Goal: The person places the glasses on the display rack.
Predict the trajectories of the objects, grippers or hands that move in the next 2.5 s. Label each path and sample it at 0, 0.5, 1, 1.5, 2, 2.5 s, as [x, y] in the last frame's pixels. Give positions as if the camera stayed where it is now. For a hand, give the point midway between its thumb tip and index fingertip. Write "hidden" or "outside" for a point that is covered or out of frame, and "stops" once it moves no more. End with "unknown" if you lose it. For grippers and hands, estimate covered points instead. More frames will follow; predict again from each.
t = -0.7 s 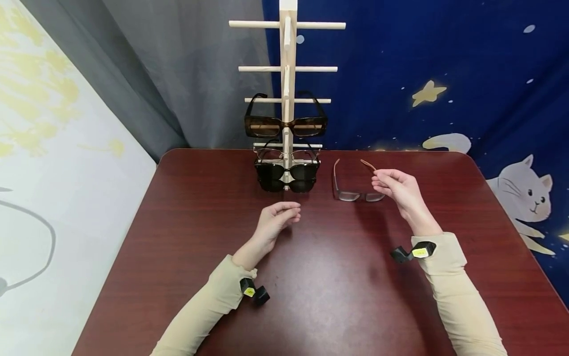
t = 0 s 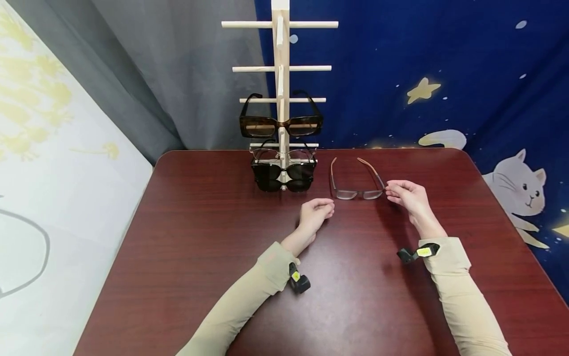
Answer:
clear-lens glasses with orange temples: [358, 193] [358, 193] [359, 193] [359, 193] [369, 190] [384, 184]
left hand: [329, 204] [331, 190] [330, 185] [330, 185] [337, 181] [350, 170]
right hand: [383, 183] [385, 184] [381, 184] [379, 185] [391, 183] [410, 175]

